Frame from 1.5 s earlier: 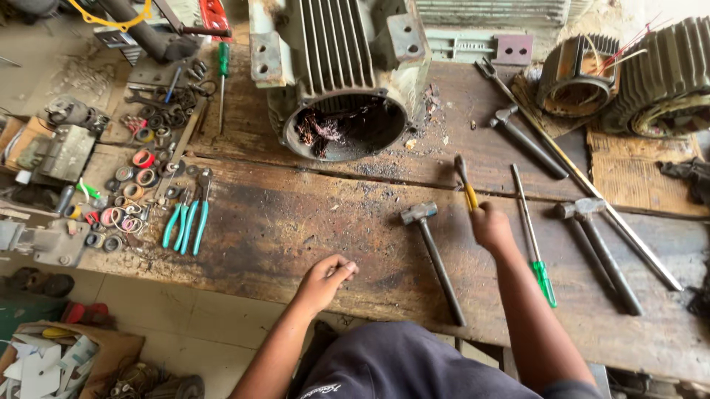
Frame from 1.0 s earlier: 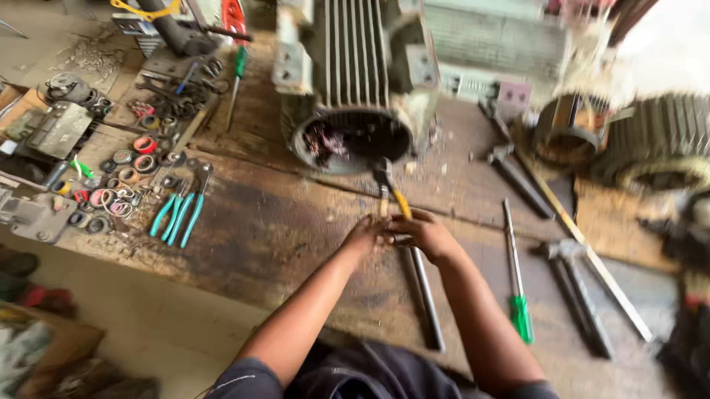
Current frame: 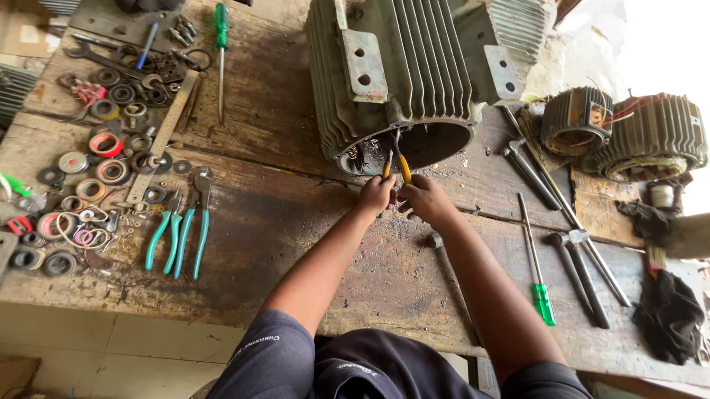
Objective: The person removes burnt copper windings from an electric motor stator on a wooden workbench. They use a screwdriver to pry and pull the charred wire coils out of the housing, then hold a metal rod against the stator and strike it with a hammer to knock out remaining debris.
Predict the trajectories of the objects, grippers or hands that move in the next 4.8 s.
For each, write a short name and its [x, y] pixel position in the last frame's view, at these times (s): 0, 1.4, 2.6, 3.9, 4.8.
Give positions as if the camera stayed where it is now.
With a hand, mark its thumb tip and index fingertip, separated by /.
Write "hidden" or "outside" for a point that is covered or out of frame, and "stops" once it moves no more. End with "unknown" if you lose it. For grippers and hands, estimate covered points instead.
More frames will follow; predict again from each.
yellow-handled cable cutters: [396, 161] [371, 158] [376, 199] [363, 191] [364, 187]
left hand: [398, 169]/[403, 181] [408, 170]/[390, 174] [401, 203]/[369, 207] [375, 197]/[357, 207] [382, 189]/[362, 203]
right hand: [401, 188]/[398, 190] [359, 193]/[362, 180] [371, 228]/[374, 218] [357, 216]/[361, 208] [357, 214]/[363, 208]

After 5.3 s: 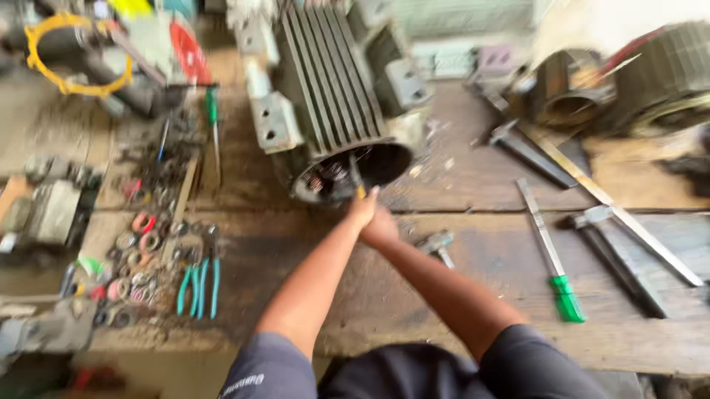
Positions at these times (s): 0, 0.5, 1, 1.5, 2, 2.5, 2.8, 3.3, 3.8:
yellow-handled cable cutters: [358, 186] [358, 183] [367, 212] [357, 187] [360, 194] [363, 209] [357, 196] [363, 190] [377, 223]
left hand: [381, 177]/[362, 181] [382, 182]/[367, 192] [379, 211]/[369, 222] [376, 189]/[356, 193] [378, 199]/[365, 210] [373, 205]/[360, 212] [373, 196]/[358, 206] [360, 175]/[376, 196] [375, 212]/[387, 239]
right hand: [350, 211]/[358, 200] [351, 207]/[360, 205] [364, 239]/[370, 232] [351, 216]/[360, 210] [354, 224]/[362, 217] [364, 266]/[373, 250] [354, 220]/[364, 213] [356, 217]/[359, 199] [376, 252]/[371, 242]

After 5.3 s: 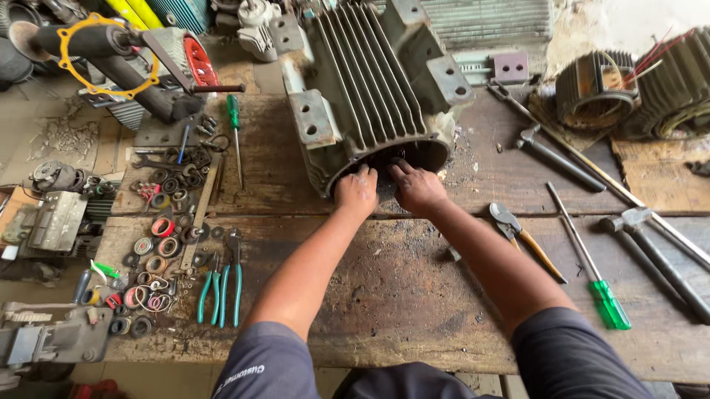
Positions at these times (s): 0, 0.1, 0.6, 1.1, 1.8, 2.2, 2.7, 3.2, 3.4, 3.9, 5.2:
small metal-handled hammer: [558, 157] [558, 157] [558, 157] [558, 157] [547, 155] [540, 165] [446, 208] [431, 162] [429, 158] [434, 163] [428, 169]
left hand: [375, 193]/[371, 176] [372, 192]/[369, 178] [398, 217]/[381, 179] [433, 293]/[416, 266] [393, 338]/[371, 316] [361, 317]/[340, 297] [348, 173]/[300, 167] [413, 222]/[405, 191] [409, 227]/[402, 192] [404, 239]/[400, 204] [415, 245]/[398, 205]
right hand: [394, 187]/[389, 160] [400, 200]/[398, 170] [422, 234]/[427, 204] [543, 287]/[559, 264] [528, 173]/[553, 152] [532, 173]/[538, 177] [450, 224]/[459, 235] [435, 173]/[449, 172] [432, 164]/[449, 166] [436, 167]/[452, 171] [431, 180]/[450, 186]

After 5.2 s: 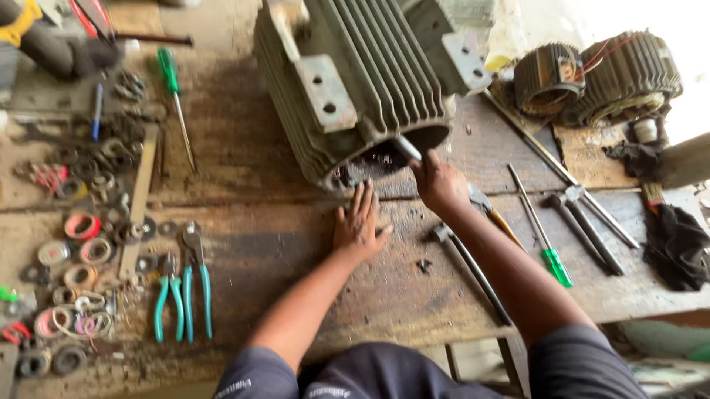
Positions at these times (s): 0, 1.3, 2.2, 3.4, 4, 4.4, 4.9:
small metal-handled hammer: [410, 152] [415, 160] [401, 145] [378, 157] [383, 169] [399, 165] [391, 172]
left hand: [392, 228]/[374, 188] [392, 227]/[374, 190] [361, 227]/[348, 200] [360, 227]/[347, 200] [361, 227]/[346, 203] [364, 224]/[350, 200] [362, 223]/[343, 198]
right hand: [411, 162]/[427, 169] [417, 169]/[430, 177] [385, 152]/[383, 169] [363, 171]/[363, 183] [367, 184]/[364, 197] [380, 181]/[374, 191] [370, 189]/[365, 205]

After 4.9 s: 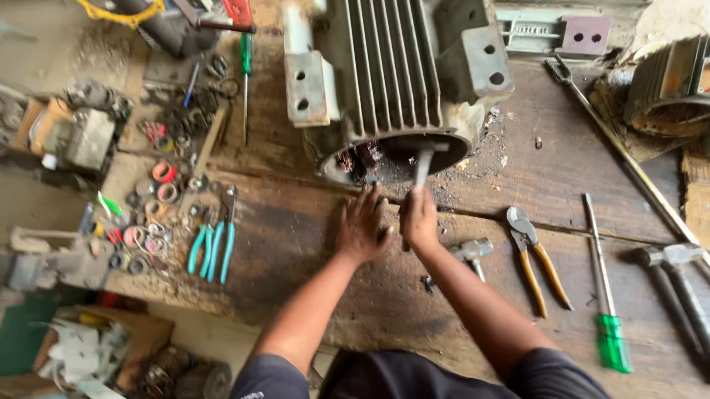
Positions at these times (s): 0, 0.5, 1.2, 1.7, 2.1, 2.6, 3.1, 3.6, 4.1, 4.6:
small metal-handled hammer: [422, 177] [392, 165] [402, 176] [418, 186] [462, 224] [580, 229] [625, 228] [618, 237] stops
left hand: [391, 223]/[381, 194] [391, 229]/[381, 193] [392, 227]/[381, 200] [399, 226]/[390, 197] [408, 228]/[400, 192] [401, 214]/[406, 202] [392, 229]/[417, 217] [317, 265]/[370, 230] outside/[249, 315] outside
right hand: [409, 191]/[403, 206] [390, 169]/[387, 183] [409, 185]/[402, 195] [414, 196]/[408, 208] [467, 237]/[461, 243] [568, 235]/[583, 223] [580, 236]/[609, 222] [350, 352]/[337, 299] [279, 326]/[270, 286] [267, 332]/[275, 303]

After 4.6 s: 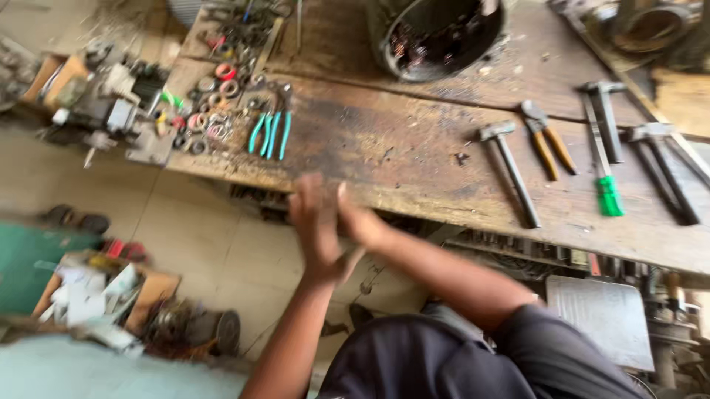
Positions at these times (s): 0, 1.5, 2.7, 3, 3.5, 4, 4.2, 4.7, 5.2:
left hand: [335, 252]/[297, 188] [428, 172]/[461, 177] [57, 268]/[129, 206] [19, 220]/[79, 180] outside/[30, 172] outside/[6, 39] outside/[14, 14] outside outside
right hand: [332, 178]/[329, 174] [597, 231]/[569, 188] [179, 193]/[179, 141] [102, 173]/[78, 117] [30, 114]/outside outside outside outside outside

